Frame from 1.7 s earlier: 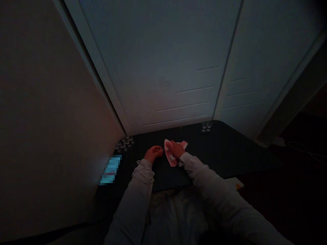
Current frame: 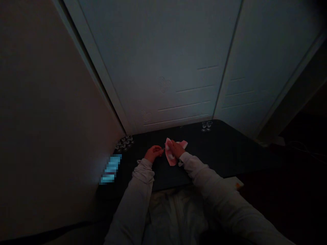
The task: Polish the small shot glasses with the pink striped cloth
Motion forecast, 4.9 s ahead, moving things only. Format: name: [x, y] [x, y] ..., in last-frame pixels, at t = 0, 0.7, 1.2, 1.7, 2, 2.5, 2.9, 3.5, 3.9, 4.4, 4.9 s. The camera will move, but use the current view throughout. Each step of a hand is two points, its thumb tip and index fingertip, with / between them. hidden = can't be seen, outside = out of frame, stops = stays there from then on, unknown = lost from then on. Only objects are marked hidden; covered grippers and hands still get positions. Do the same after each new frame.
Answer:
small stemmed shot glass: [164, 150] [163, 149] [164, 149] [163, 149] [163, 148] [162, 147] [161, 148] [161, 148] [161, 148] [161, 148] [159, 145]
left hand: [163, 151]/[161, 149] [163, 150]/[161, 149] [162, 150]/[161, 148] [162, 149]/[160, 148] [162, 149]/[161, 148] [159, 147]/[159, 147] [157, 146]/[158, 146] [157, 146]/[158, 147] [157, 146]/[158, 146] [157, 146]/[158, 146] [152, 144]/[153, 145]

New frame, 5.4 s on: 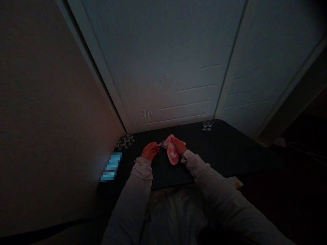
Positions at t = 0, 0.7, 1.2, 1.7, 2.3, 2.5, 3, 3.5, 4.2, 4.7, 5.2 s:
left hand: [156, 144]/[157, 143] [162, 147]/[162, 146] [162, 147]/[162, 146] [160, 146]/[161, 146] [161, 146]/[161, 146] [160, 146]/[161, 146] [160, 145]/[161, 146] [159, 145]/[161, 145] [160, 145]/[161, 145] stops
right hand: [172, 138]/[169, 141] [165, 147]/[167, 148] [164, 150]/[167, 147] [163, 151]/[167, 146] [164, 150]/[164, 146] [164, 151]/[165, 146] [165, 151]/[166, 146] [165, 151]/[164, 145] [167, 148]/[168, 147] [166, 149]/[166, 148] [167, 149]/[168, 150]

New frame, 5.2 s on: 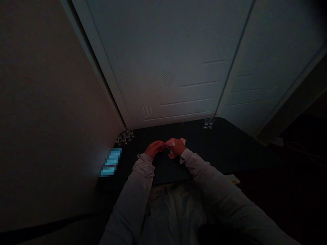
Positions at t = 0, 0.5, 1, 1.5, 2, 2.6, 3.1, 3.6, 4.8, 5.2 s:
pink striped cloth: [173, 146] [177, 142] [176, 142] [176, 142] [174, 143] [175, 143] [169, 143] [166, 145] [162, 144] [163, 144]
small stemmed shot glass: hidden [164, 140] [163, 145] [163, 144] [163, 139] [161, 141] [156, 139] [162, 141] [162, 144] [162, 145]
left hand: [162, 143]/[164, 143] [160, 141]/[162, 140] [168, 148]/[164, 142] [167, 149]/[162, 139] [167, 150]/[161, 135] [165, 146]/[165, 145] [161, 142]/[160, 141] [162, 145]/[160, 141] [161, 143]/[160, 139] [159, 144]/[160, 142]
right hand: [167, 146]/[168, 147] [173, 146]/[171, 142] [167, 145]/[168, 145] [166, 147]/[168, 147] [167, 148]/[167, 148] [167, 148]/[167, 147] [166, 147]/[164, 140] [167, 142]/[168, 134] [166, 143]/[167, 142] [166, 146]/[165, 143]

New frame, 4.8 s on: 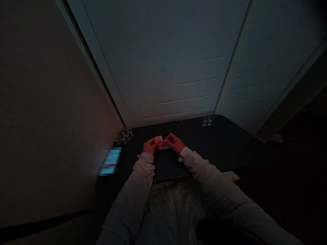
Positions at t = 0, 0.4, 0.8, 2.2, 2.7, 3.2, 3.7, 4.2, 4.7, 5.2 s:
pink striped cloth: [161, 142] [162, 142] [162, 142] [152, 139] [154, 149] [158, 154] [157, 153] [155, 146] [158, 147] [160, 148]
small stemmed shot glass: [161, 142] [161, 143] [161, 143] [164, 135] [165, 134] [161, 140] [162, 138] [163, 136] [166, 133] [161, 138]
left hand: [160, 142]/[159, 137] [158, 142]/[159, 140] [158, 142]/[160, 141] [143, 137]/[143, 134] [147, 138]/[150, 138] [154, 139]/[158, 138] [150, 138]/[155, 138] [143, 137]/[144, 136] [148, 142]/[145, 136] [161, 145]/[162, 142]
right hand: [165, 141]/[166, 140] [165, 144]/[164, 141] [165, 145]/[164, 141] [168, 139]/[168, 137] [170, 136]/[168, 137] [164, 145]/[163, 142] [165, 141]/[165, 145] [167, 139]/[167, 142] [169, 137]/[169, 138] [165, 143]/[164, 144]

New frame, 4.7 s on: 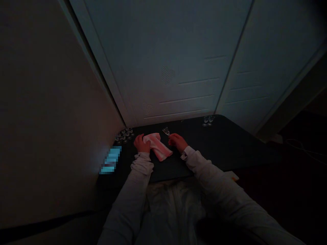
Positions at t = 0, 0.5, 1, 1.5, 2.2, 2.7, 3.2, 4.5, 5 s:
pink striped cloth: [158, 146] [160, 147] [160, 147] [161, 148] [160, 139] [163, 146] [163, 151] [166, 149] [167, 144]
small stemmed shot glass: [167, 132] [162, 137] [161, 139] [157, 138] [148, 134] [146, 133] [155, 135] [155, 135] [160, 138]
left hand: [148, 141]/[146, 135] [162, 144]/[162, 141] [162, 146]/[162, 142] [159, 141]/[159, 140] [151, 137]/[150, 138] [148, 137]/[147, 136] [156, 139]/[155, 140] [156, 140]/[155, 141] [159, 141]/[158, 141]
right hand: [170, 136]/[169, 138] [165, 143]/[165, 143] [163, 145]/[161, 145] [162, 149]/[161, 145] [169, 140]/[168, 139] [172, 140]/[171, 139] [170, 139]/[170, 140] [170, 141]/[167, 141] unknown

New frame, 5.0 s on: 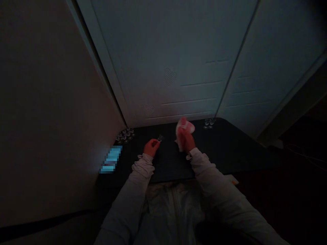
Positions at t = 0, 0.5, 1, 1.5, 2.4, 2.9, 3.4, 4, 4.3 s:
pink striped cloth: [168, 145] [169, 140] [169, 140] [186, 132] [170, 141] [169, 142] [172, 145] [171, 142] [172, 142]
small stemmed shot glass: [160, 139] [163, 144] [162, 142] [160, 138] hidden hidden [165, 144] hidden hidden

